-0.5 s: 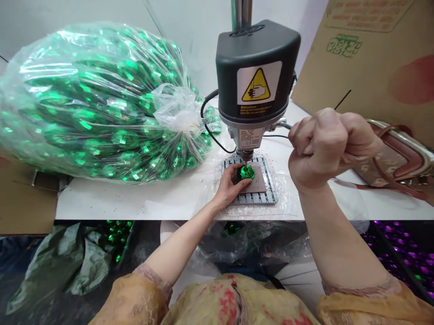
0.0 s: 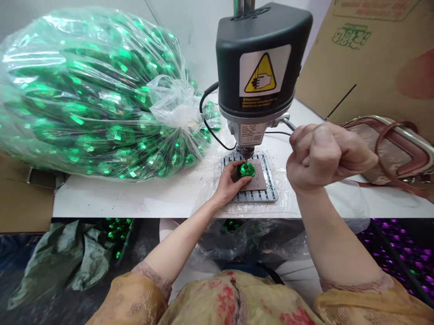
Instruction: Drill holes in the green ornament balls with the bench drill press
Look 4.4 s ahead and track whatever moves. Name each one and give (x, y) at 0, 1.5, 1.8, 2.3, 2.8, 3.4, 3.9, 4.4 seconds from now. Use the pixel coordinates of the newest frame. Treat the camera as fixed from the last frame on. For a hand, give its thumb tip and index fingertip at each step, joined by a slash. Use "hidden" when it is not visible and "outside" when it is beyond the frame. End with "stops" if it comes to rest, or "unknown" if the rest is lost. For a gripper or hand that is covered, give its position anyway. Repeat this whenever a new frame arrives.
drill press lever with red knob: (292, 127) (316, 68) stops
open clear plastic bag: (244, 240) (246, 234) (250, 246) (260, 298) (254, 261) (242, 246) stops
left hand: (251, 177)/(244, 162) (222, 258)/(225, 263) (226, 270)/(227, 277) outside (192, 275)/(194, 255) (194, 208)/(202, 204) (218, 127)/(215, 125) (214, 139)/(214, 133)
right hand: (316, 132)/(323, 163) (374, 91)/(376, 69) (282, 249)/(281, 239) outside/(431, 323) (352, 307)/(353, 315) (336, 251)/(331, 242) (340, 194)/(337, 195) (322, 180)/(319, 180)

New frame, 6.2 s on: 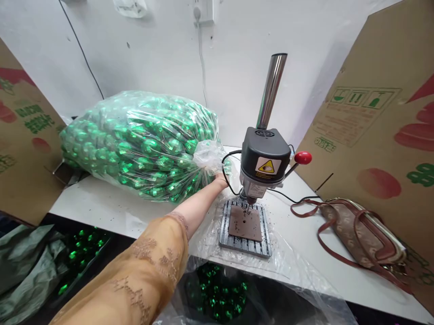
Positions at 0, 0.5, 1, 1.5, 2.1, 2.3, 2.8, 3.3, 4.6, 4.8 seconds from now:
drill press lever with red knob: (296, 165) (296, 165) (293, 164) (297, 162) (296, 160) (297, 161) (298, 170) (285, 188) (287, 185) (287, 184)
green ornament ball: hidden hidden (221, 191) (234, 215) (243, 211) (246, 214) (248, 217) (248, 217) (245, 226) (246, 279)

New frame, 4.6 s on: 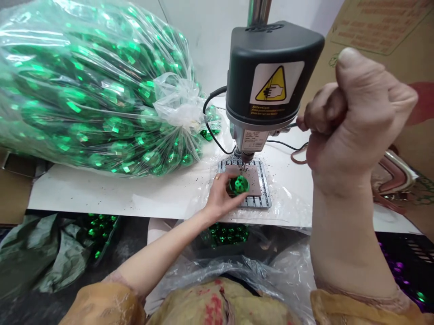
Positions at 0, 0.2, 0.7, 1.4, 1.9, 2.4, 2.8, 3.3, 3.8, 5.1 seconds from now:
drill press lever with red knob: (298, 124) (299, 122) (297, 119) (301, 117) (306, 116) (305, 119) (299, 130) (295, 133) (294, 137) (301, 118)
green ornament ball: (240, 185) (245, 232) hidden hidden hidden hidden hidden hidden hidden hidden
green ornament ball: hidden hidden hidden (218, 165) (235, 171) (243, 175) (243, 175) (243, 176) (243, 176) hidden
left hand: (246, 195)/(239, 181) (244, 244)/(250, 230) unknown
right hand: (347, 56)/(332, 117) (355, 52)/(332, 114) (362, 49)/(336, 119) (365, 50)/(336, 120) (370, 46)/(334, 117) (366, 50)/(333, 122) (347, 109)/(318, 158) (313, 143)/(310, 172) (307, 152)/(305, 179) (360, 61)/(330, 124)

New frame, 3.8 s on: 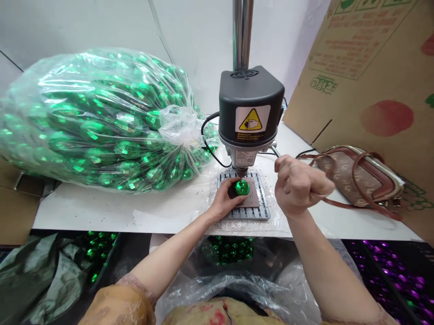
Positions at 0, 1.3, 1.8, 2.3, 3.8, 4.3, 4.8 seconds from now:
drill press lever with red knob: (277, 154) (278, 141) (278, 142) (279, 141) (282, 144) (280, 149) (279, 150)
green ornament ball: hidden hidden hidden (211, 153) (245, 187) stops
left hand: (247, 196)/(240, 178) (210, 150)/(209, 151) unknown
right hand: (287, 168)/(292, 190) (311, 103)/(302, 145) (311, 104)/(301, 146) (312, 104)/(300, 145) (314, 104)/(303, 145) (317, 134)/(297, 173) (305, 155)/(295, 184)

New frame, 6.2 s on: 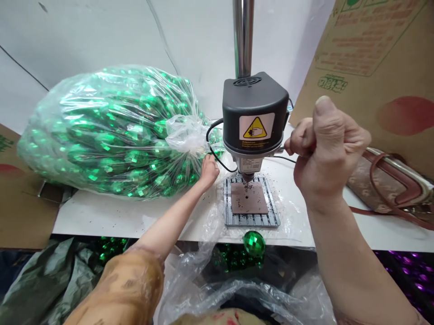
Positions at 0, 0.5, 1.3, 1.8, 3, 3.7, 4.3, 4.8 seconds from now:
green ornament ball: hidden (216, 156) (251, 188) (253, 191) (252, 193) (253, 195) (255, 272) hidden
left hand: (219, 162)/(221, 159) (222, 159)/(216, 155) (246, 196)/(240, 183) (250, 201)/(244, 185) (253, 201)/(245, 185) (253, 201)/(245, 186) unknown
right hand: (323, 103)/(313, 150) (322, 103)/(311, 149) (325, 102)/(314, 150) (327, 107)/(315, 151) (301, 168)/(306, 191) (313, 139)/(305, 174) (321, 127)/(308, 168) (321, 130)/(309, 167)

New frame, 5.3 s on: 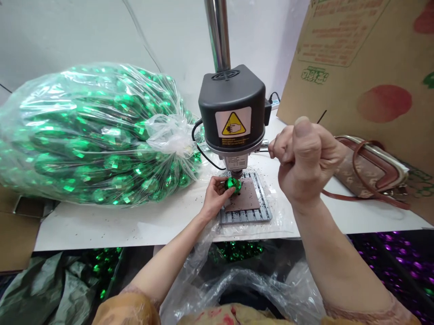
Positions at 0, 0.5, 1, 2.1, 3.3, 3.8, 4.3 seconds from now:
drill press lever with red knob: (269, 147) (270, 148) (270, 148) (270, 154) (265, 137) (267, 140) (270, 140)
green ornament ball: (234, 185) (237, 185) (240, 190) (239, 193) (222, 288) hidden hidden
green ornament ball: hidden hidden hidden hidden (200, 157) (228, 185) (234, 186)
left hand: (235, 187)/(226, 181) (239, 191)/(229, 181) (243, 199)/(235, 185) (243, 200)/(235, 185) (208, 158)/(206, 155) (227, 185)/(224, 178) (238, 190)/(230, 180)
right hand: (301, 122)/(291, 161) (303, 123)/(290, 162) (302, 124)/(291, 163) (287, 162)/(290, 189) (289, 85)/(287, 130) (292, 85)/(288, 129) (296, 83)/(290, 130)

